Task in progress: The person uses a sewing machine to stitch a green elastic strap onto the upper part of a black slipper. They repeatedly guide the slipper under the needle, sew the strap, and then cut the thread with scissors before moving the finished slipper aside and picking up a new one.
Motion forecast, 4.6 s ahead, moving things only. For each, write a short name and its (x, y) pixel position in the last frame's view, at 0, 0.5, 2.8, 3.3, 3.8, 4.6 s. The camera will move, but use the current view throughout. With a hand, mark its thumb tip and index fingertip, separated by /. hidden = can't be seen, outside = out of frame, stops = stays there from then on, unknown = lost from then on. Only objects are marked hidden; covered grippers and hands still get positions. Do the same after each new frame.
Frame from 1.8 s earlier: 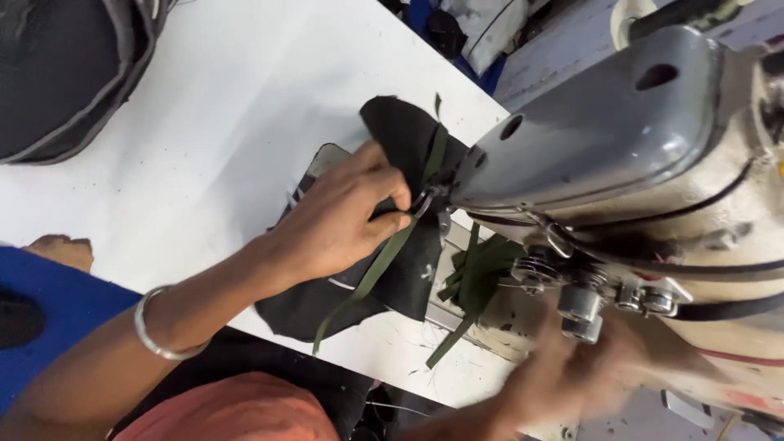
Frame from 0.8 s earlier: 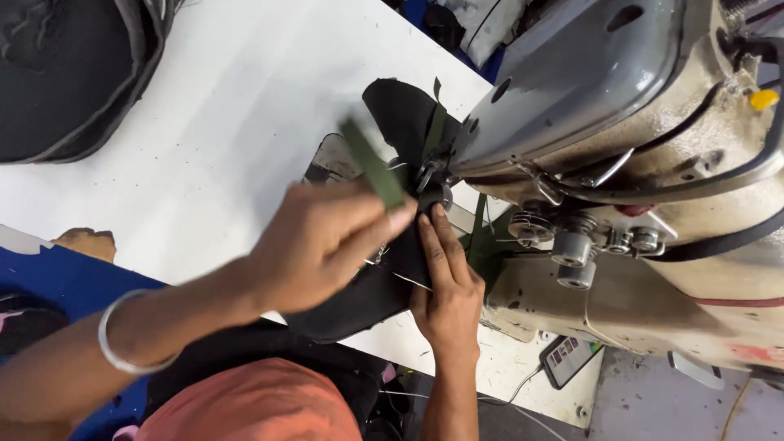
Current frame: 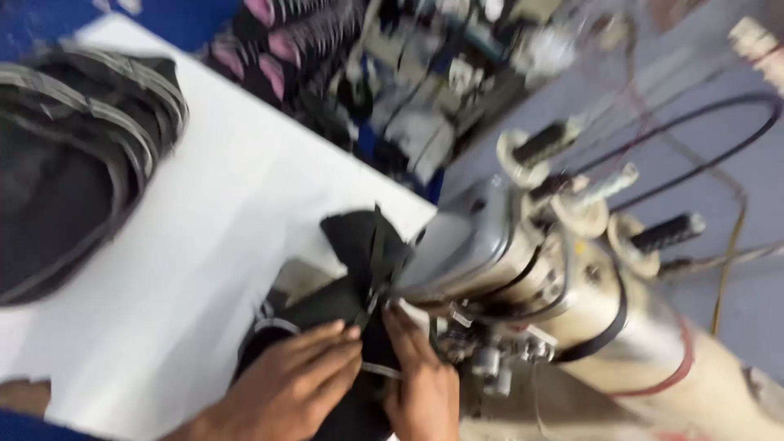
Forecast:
black slipper upper: (363, 241) (363, 241) (363, 241) (254, 227) (260, 307) (38, 359)
black slipper upper: (331, 343) (332, 344) hidden (405, 358) stops
green elastic strap: (364, 318) (371, 353) stops
left hand: (336, 398)/(353, 365) (351, 387)/(359, 376) (422, 237)/(420, 196) (321, 247)/(296, 225) (288, 302)/(271, 269) (280, 287)/(125, 205)
right hand: (404, 381)/(389, 312) (406, 370)/(398, 333) unknown

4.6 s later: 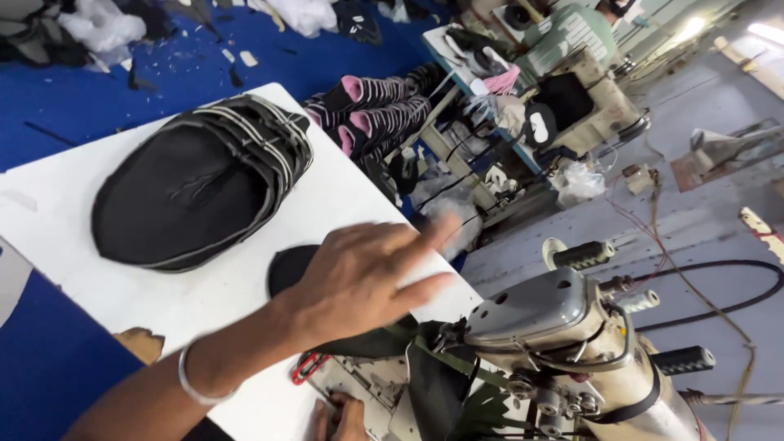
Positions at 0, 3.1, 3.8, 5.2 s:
black slipper upper: (321, 294) (330, 283) (331, 278) (326, 289)
red thread snips: (309, 365) (362, 415) (391, 355) (385, 365)
left hand: (446, 283)/(439, 218) (359, 322)/(352, 272) (356, 324)/(353, 272) (350, 331)/(346, 281)
right hand: (324, 404)/(339, 401) (375, 410)/(344, 418) (398, 355)/(370, 366) (398, 356)/(366, 368)

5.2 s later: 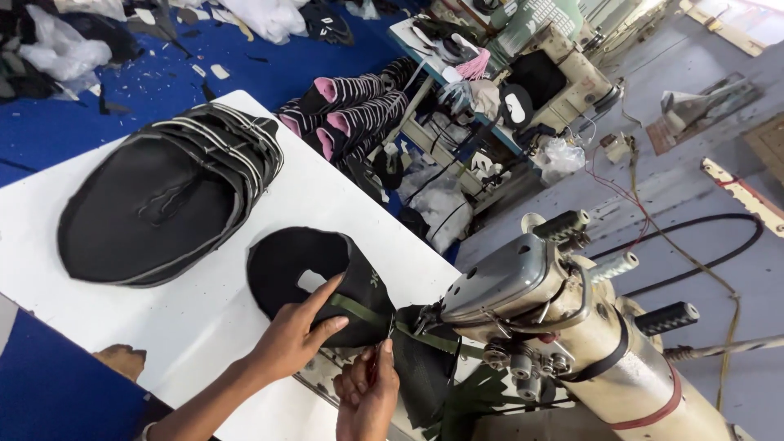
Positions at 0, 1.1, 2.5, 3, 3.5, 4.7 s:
black slipper upper: (321, 284) (318, 287) (286, 285) (406, 224) hidden hidden
red thread snips: (381, 352) (371, 364) (344, 390) (335, 392) (322, 395) (322, 395)
left hand: (344, 321)/(338, 274) (338, 320)/(334, 272) (324, 310)/(316, 263) (311, 329)/(308, 300) (301, 340)/(313, 317) (405, 321)/(404, 297)
right hand: (394, 343)/(363, 357) (390, 350)/(358, 361) (344, 385)/(350, 395) unknown

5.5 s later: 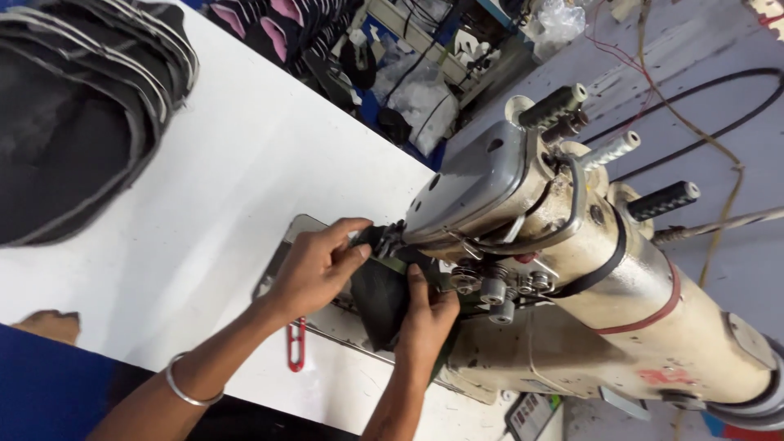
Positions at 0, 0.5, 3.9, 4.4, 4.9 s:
black slipper upper: (386, 292) (387, 300) (378, 226) stops
black slipper upper: hidden hidden (202, 347) (219, 355) (269, 403)
left hand: (370, 252)/(373, 226) (365, 255)/(363, 228) (244, 384)/(230, 343) (224, 321)/(198, 304) (290, 334)/(301, 312)
right hand: (418, 268)/(418, 262) (414, 285)/(413, 286) unknown

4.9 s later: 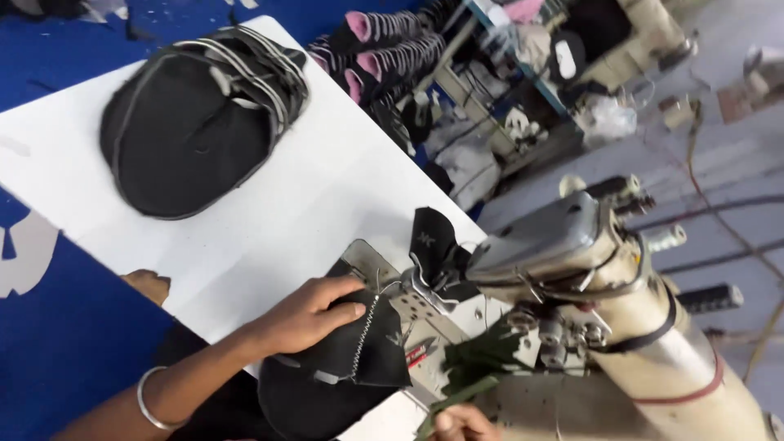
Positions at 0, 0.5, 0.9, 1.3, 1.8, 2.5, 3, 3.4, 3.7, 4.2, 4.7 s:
black slipper upper: (333, 367) (339, 375) (334, 382) (357, 377) (354, 394) (370, 377) (392, 328) (393, 315) (396, 314) (391, 305) (389, 321)
green elastic strap: hidden (369, 375) (370, 359) (388, 380) (372, 395) (376, 389) (405, 325) (401, 318) (401, 320) (404, 307) (403, 319)
left hand: (361, 310)/(367, 296) (382, 343)/(381, 323) (382, 348)/(385, 326) (376, 397)/(378, 378) (388, 366)/(390, 349) (401, 344)/(399, 338) (430, 291)/(432, 279) (428, 273)/(434, 262) (428, 275)/(431, 262) (431, 269)/(426, 259) (418, 284)/(424, 263)

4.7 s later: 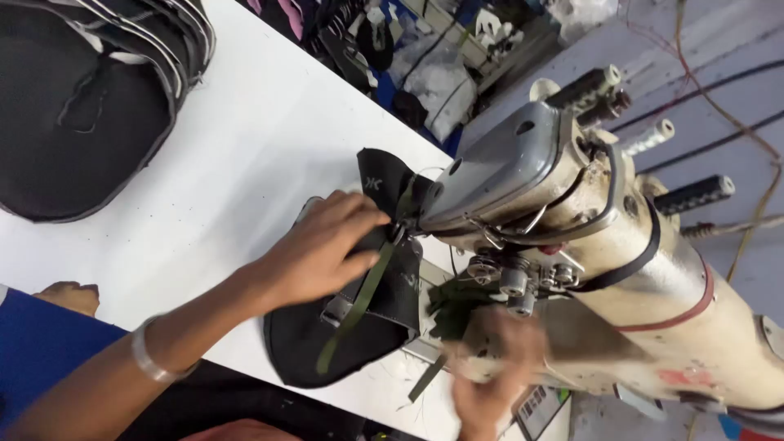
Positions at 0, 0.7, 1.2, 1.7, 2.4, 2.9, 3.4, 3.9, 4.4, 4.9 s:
black slipper upper: (343, 309) (349, 283) (347, 319) (343, 321) (352, 310) (363, 318) (366, 302) (420, 299) (403, 281) (406, 295)
green elastic strap: (359, 304) (377, 306) (391, 291) (394, 295) (394, 310) (417, 287) (418, 273) (419, 262) (415, 262) (433, 274)
left hand: (373, 263)/(378, 237) (360, 313)/(375, 298) (372, 298)/(384, 282) (374, 296)/(382, 278) (376, 320)/(386, 303) (387, 327)/(397, 314) (380, 336)/(381, 325) (392, 292)/(396, 259) (385, 232)/(383, 202) (350, 263)/(343, 229)
right hand: (460, 339)/(505, 319) (408, 310)/(408, 257) (426, 292)/(412, 239) (428, 296)/(423, 242) (516, 212)/(523, 181) unknown

